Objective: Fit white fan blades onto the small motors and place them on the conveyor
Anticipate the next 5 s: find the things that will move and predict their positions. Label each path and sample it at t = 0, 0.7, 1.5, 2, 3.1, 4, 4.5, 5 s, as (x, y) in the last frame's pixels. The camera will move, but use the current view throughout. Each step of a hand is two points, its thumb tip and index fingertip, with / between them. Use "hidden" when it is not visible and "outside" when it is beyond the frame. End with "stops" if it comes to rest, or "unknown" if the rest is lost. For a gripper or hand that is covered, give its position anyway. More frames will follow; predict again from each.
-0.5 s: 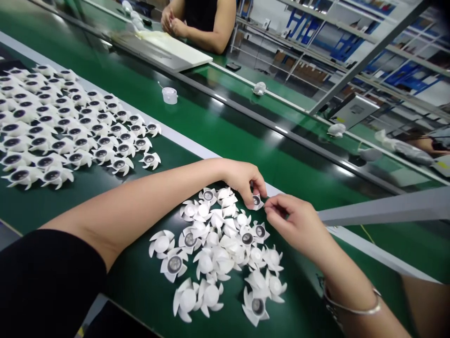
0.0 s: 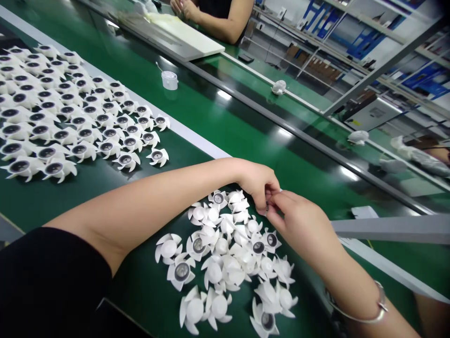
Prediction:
small white motor with wire: (364, 213) (339, 212) (302, 211) (262, 203) (260, 197) (327, 195) stops
white fan blade: (271, 240) (271, 240) (271, 240) (271, 240) (271, 240) (271, 240) (274, 234) (279, 230)
left hand: (263, 213)/(269, 207) (263, 214)/(277, 205) (292, 203)/(287, 199) (286, 203)/(282, 194) (275, 199)/(271, 193) (300, 217)/(284, 204) (287, 241)/(280, 223) (283, 247)/(280, 225)
right hand: (270, 208)/(271, 210) (324, 195)/(316, 187) (318, 221)/(320, 208) (286, 221)/(283, 213) (272, 211)/(267, 203) (341, 232)/(344, 211) (332, 291)/(343, 313) (326, 292)/(322, 303)

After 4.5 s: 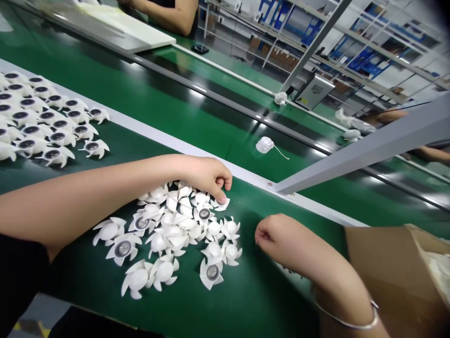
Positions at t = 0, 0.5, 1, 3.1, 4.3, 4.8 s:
left hand: (226, 203)/(226, 192) (220, 208)/(226, 194) (217, 206)/(225, 198) unknown
right hand: (270, 237)/(274, 250) (265, 240)/(261, 248) (227, 198)/(226, 200) (334, 188)/(334, 185) (359, 180)/(380, 186) (356, 184)/(366, 187)

